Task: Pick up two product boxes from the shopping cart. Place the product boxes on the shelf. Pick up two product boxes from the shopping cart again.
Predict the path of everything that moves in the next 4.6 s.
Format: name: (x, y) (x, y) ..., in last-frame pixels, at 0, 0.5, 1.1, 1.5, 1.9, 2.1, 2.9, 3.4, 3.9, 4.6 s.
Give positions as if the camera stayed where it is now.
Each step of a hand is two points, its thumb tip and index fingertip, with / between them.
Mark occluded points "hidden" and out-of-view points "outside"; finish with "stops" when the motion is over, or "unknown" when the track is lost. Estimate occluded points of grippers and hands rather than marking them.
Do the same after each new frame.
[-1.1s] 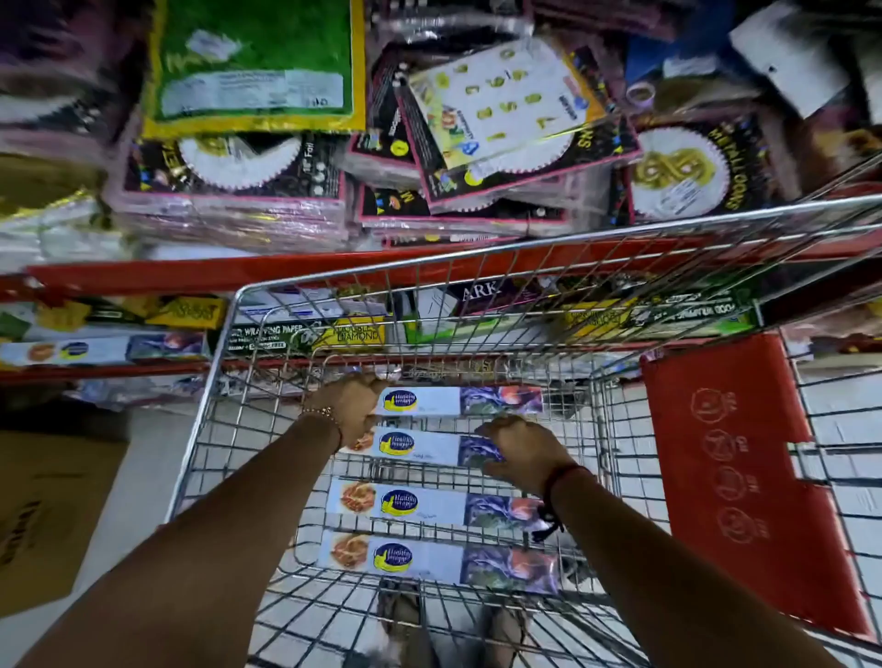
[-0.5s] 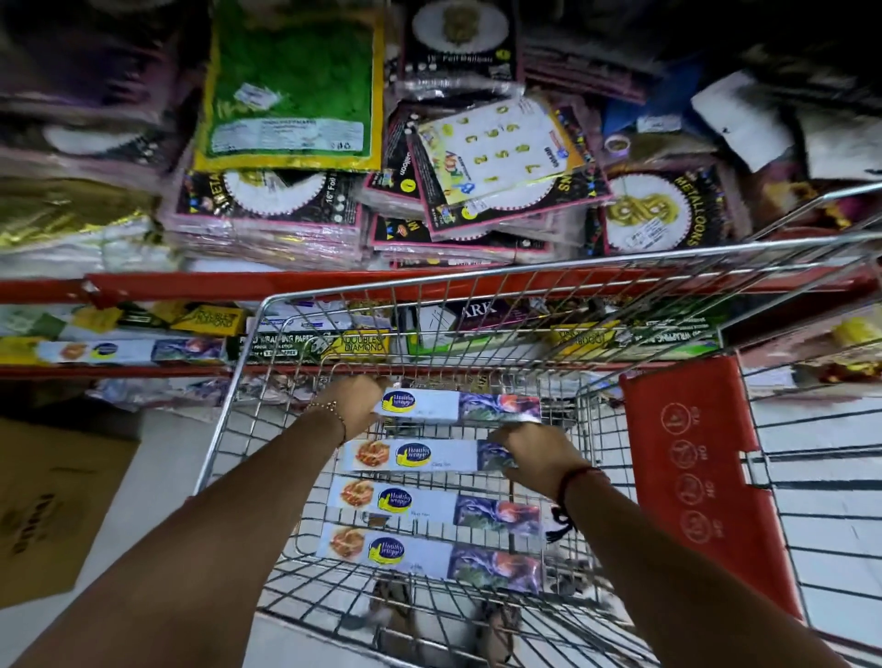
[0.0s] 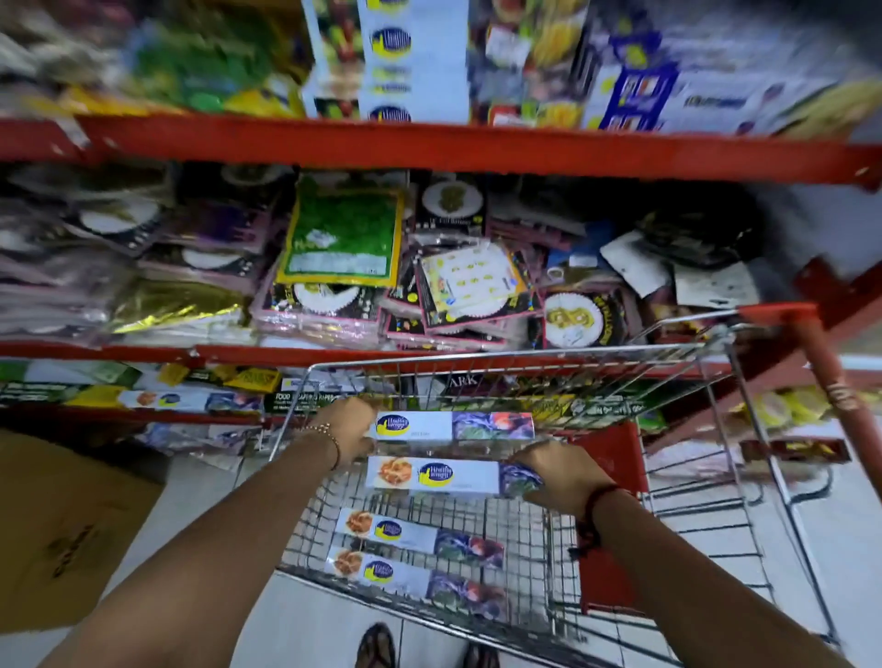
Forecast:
light blue cling film box: (436, 426) (428, 258) (442, 74) (446, 69) (444, 58) (442, 70) stops
light blue cling film box: (460, 477) (506, 385) (508, 291) (485, 268) (465, 217) (443, 164) (438, 6) stops
left hand: (369, 438)/(357, 431) (333, 286)/(342, 243) (359, 66)/(356, 23) (357, 56)/(370, 24) (349, 48)/(368, 11) (329, 24)/outside outside (318, 64)/outside (379, 359)/(386, 301) (373, 533)/(386, 500)
right hand: (523, 488)/(510, 456) (618, 404)/(608, 374) (620, 317)/(629, 276) (588, 297)/(595, 265) (562, 244)/(550, 197) (548, 192)/(541, 154) (509, 5)/outside (479, 37)/outside (464, 326)/(476, 297) (452, 592)/(448, 559)

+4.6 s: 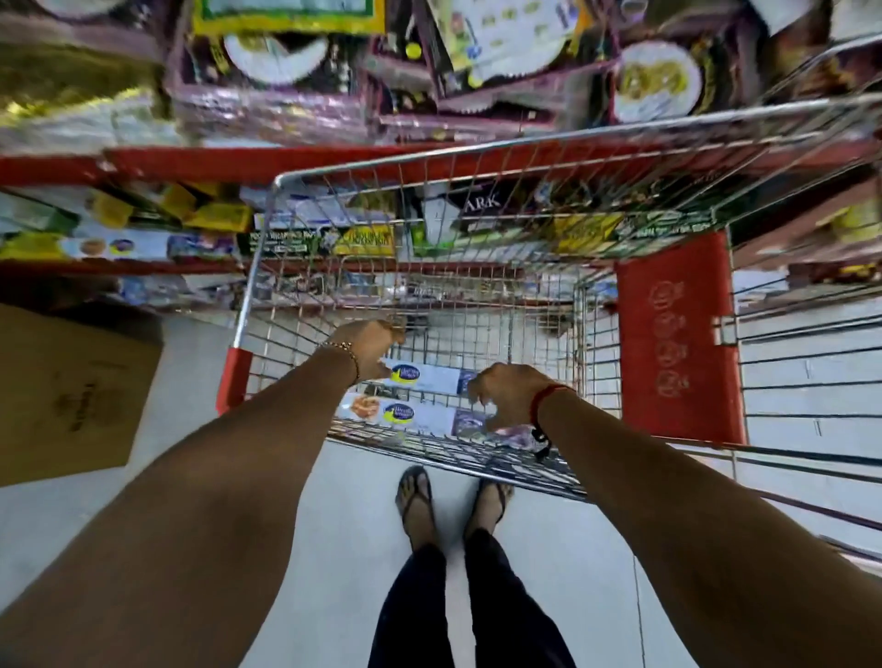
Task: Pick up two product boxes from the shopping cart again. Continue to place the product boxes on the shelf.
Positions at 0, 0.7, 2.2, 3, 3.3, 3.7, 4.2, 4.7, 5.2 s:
light blue cling film box: (438, 379) (441, 374) (449, 136) outside outside outside outside outside outside
light blue cling film box: (436, 419) (435, 417) (487, 286) outside outside outside hidden hidden hidden
left hand: (389, 374)/(399, 339) (388, 386)/(392, 360) (298, 186)/(315, 100) outside outside outside unknown
right hand: (484, 428)/(476, 396) (474, 433)/(471, 408) (660, 304)/(671, 251) outside outside outside unknown

